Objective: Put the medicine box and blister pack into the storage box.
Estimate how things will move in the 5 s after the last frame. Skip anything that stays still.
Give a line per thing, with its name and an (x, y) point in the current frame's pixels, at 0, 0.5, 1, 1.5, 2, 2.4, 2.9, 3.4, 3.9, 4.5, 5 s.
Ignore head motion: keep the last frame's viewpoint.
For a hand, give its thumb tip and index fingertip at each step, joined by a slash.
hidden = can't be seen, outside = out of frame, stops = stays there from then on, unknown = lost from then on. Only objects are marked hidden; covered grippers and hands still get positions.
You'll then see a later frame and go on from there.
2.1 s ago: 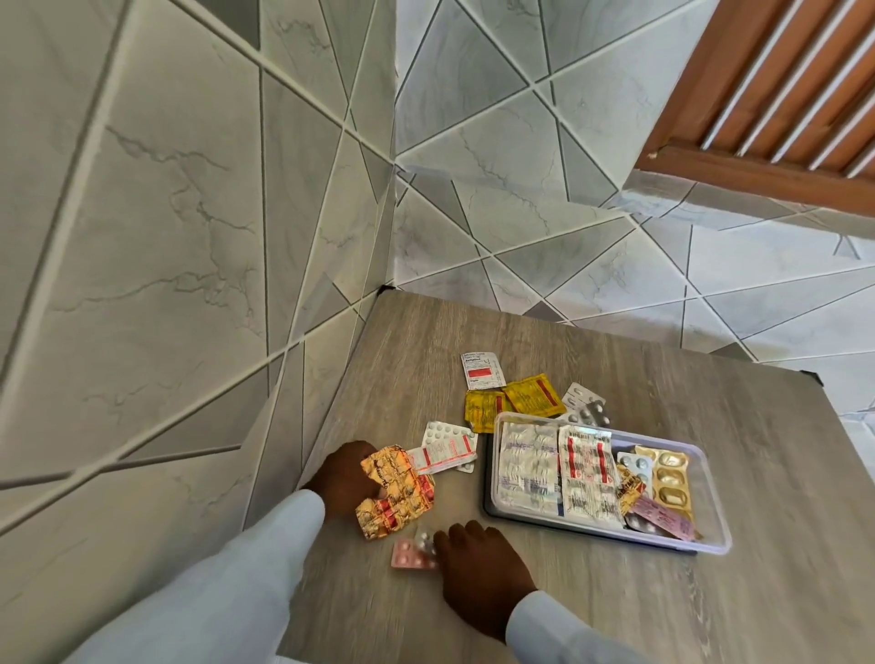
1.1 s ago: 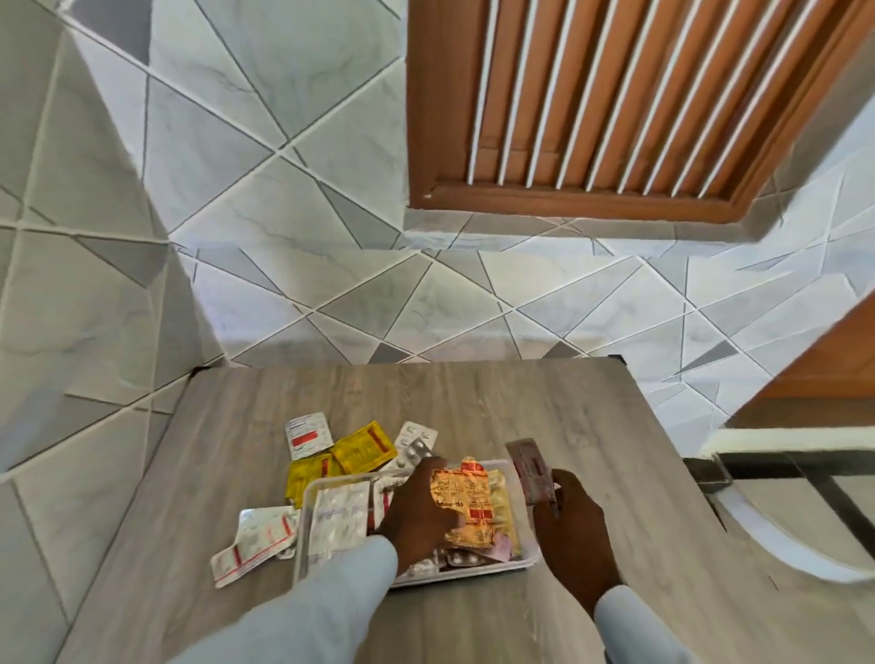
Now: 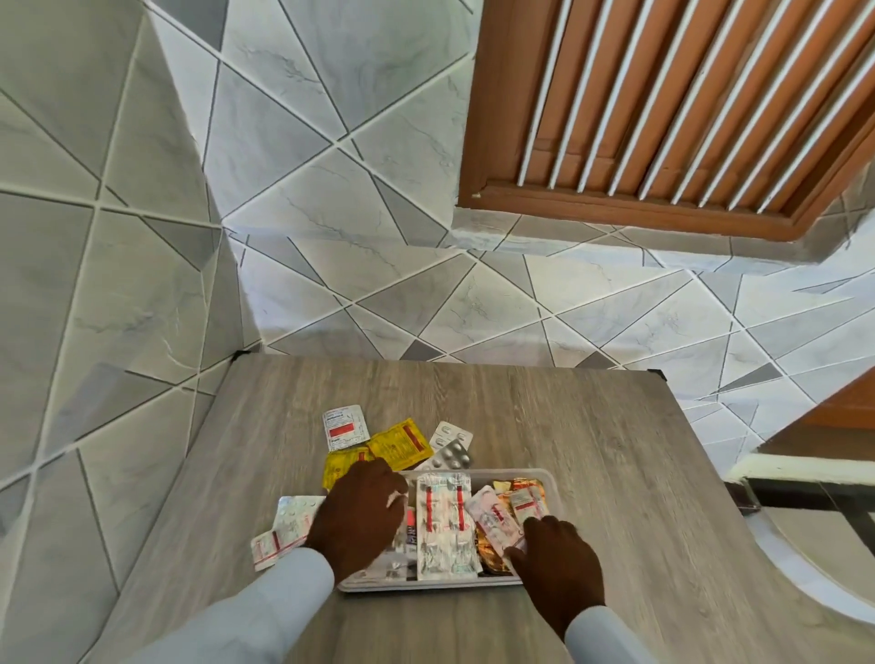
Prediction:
bunch of white red-striped blister packs: (286, 531) (304, 520) (303, 525) (340, 459) (346, 454) (286, 457) (384, 491) (468, 530) (465, 524) (450, 511) (433, 526)
yellow blister pack: (343, 464) (343, 464) (343, 464) (343, 464) (370, 456) (327, 459) (432, 501) (494, 531) (485, 533) (470, 541) (470, 541)
yellow blister pack: (401, 445) (401, 445) (392, 446) (396, 457) (404, 454) (429, 395) (548, 502) (536, 523) (515, 526) (507, 519) (518, 531)
left hand: (403, 493)/(407, 493) (297, 556)/(299, 477) (289, 544)/(296, 514) (334, 474)/(324, 468) (357, 463)/(339, 449) (302, 471)/(282, 451) (389, 515)/(395, 491) (456, 526)/(458, 489) (467, 518)/(446, 482) (470, 525)/(448, 495) (387, 443)/(369, 426)
right hand: (507, 538)/(519, 523) (409, 465)/(413, 450) (399, 452)/(388, 408) (399, 458)/(393, 422) (407, 450)/(406, 426) (438, 384)/(437, 392) (571, 510)/(558, 512) (562, 519)/(559, 510) (515, 563)/(525, 532) (509, 549)/(517, 522) (477, 442)/(495, 425)

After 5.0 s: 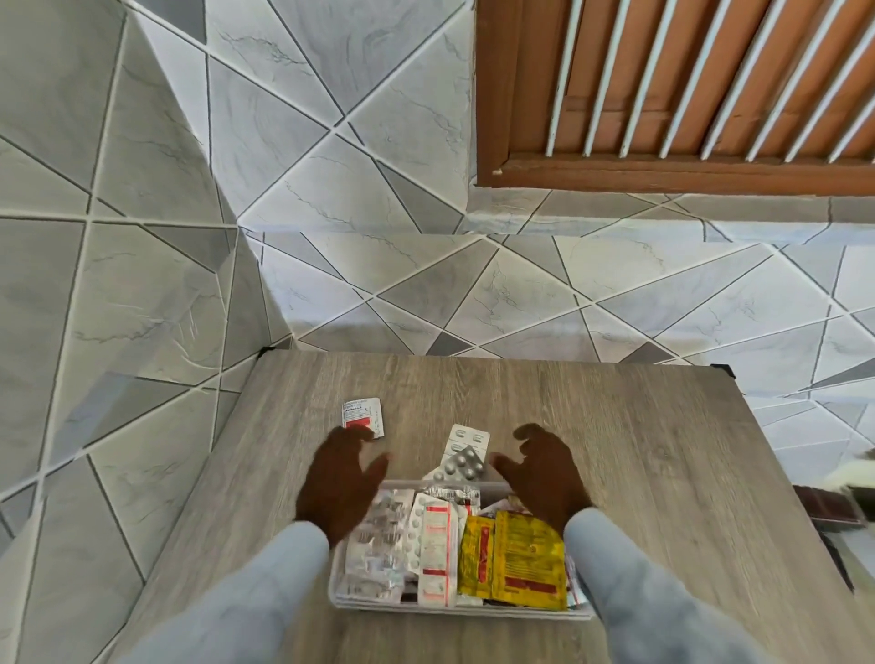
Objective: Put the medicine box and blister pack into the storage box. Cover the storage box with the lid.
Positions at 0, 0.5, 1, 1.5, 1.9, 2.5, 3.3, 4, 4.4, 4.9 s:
small white blister pack with red label: (362, 418) (358, 414) (352, 408) (303, 411) (310, 529) (327, 633) outside outside outside hidden
bunch of silver pill blister packs: (462, 455) (447, 450) (428, 450) (433, 395) (432, 542) (473, 627) outside outside outside hidden
clear plastic storage box: (461, 550) (461, 550) (461, 550) (461, 550) (461, 550) (461, 550) (474, 540) (553, 523) (482, 548) (444, 631)
dark grey plastic lid: hidden hidden hidden hidden hidden hidden (464, 614) (431, 559) (268, 496) (391, 539)
left hand: (387, 456)/(371, 435) (376, 434)/(339, 410) (352, 428)/(355, 421) (325, 429)/(326, 409) (365, 543)/(372, 484) (376, 563)/(386, 546) (354, 538)/(373, 552) (320, 559)/(313, 547) (209, 405)/(221, 415) (526, 558)/(514, 504)
right hand: (488, 457)/(512, 435) (456, 479)/(484, 432) (453, 477)/(470, 435) (486, 404)/(491, 386) (520, 551)/(526, 526) (501, 576)/(513, 541) (608, 538)/(601, 554) (704, 550)/(683, 564) (616, 565)/(602, 580) (510, 498)/(484, 527)

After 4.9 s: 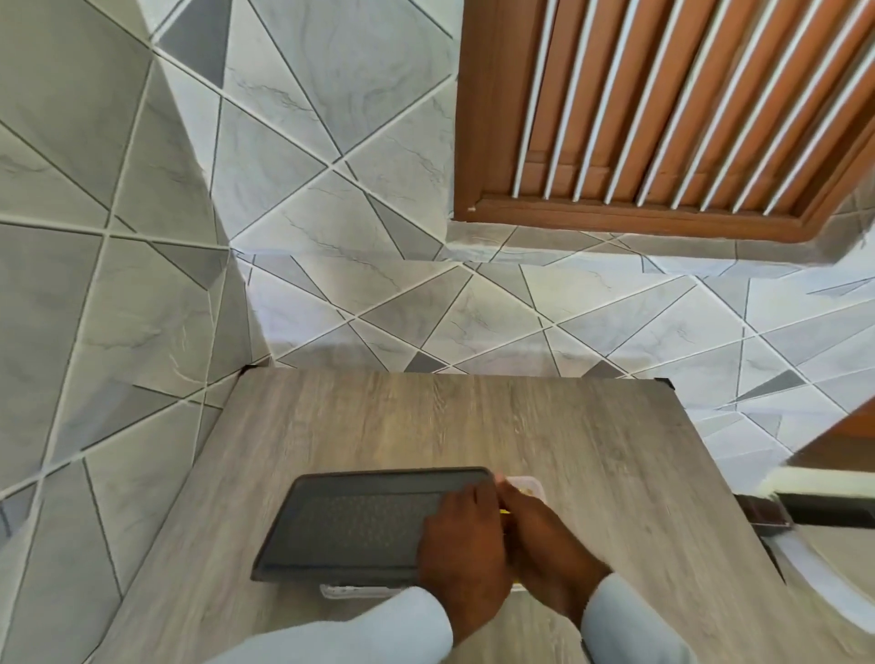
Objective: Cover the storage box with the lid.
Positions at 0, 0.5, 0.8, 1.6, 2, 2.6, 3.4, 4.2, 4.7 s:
dark grey plastic lid: (383, 527) (428, 530) (441, 532) (435, 535) stops
left hand: (506, 530)/(494, 486) (331, 480)/(312, 468) (336, 510)/(337, 494) (460, 538)/(445, 488) (458, 548)/(442, 493) (456, 537)/(445, 488) (412, 509)/(387, 462) (452, 538)/(429, 490) (458, 541)/(440, 493)
right hand: (491, 479)/(469, 505) (535, 489)/(521, 484) (549, 498)/(538, 497) (469, 525)/(489, 491) (470, 531)/(488, 488) (468, 531)/(486, 485) (466, 521)/(485, 478) (472, 519)/(490, 481) (479, 523)/(492, 484)

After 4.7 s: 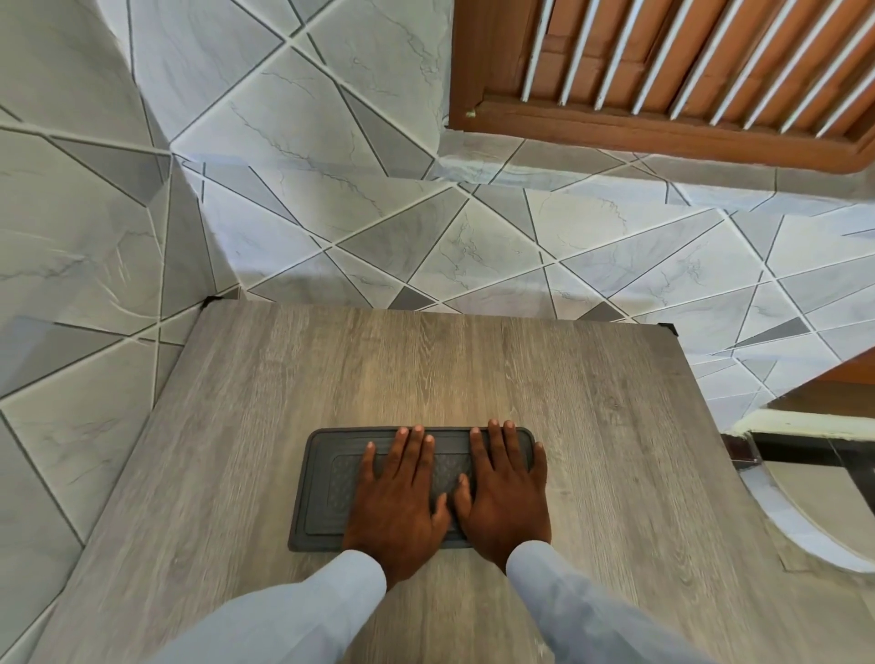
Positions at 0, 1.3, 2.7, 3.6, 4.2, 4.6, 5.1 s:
left hand: (441, 497)/(423, 445) (388, 450)/(363, 400) (388, 455)/(398, 417) (455, 494)/(439, 444) (448, 493)/(430, 440) (422, 481)/(394, 430) (363, 466)/(330, 411)
right hand: (464, 478)/(480, 437) (460, 457)/(520, 420) (460, 459)/(480, 419) (477, 461)/(490, 430) (476, 461)/(502, 427) stops

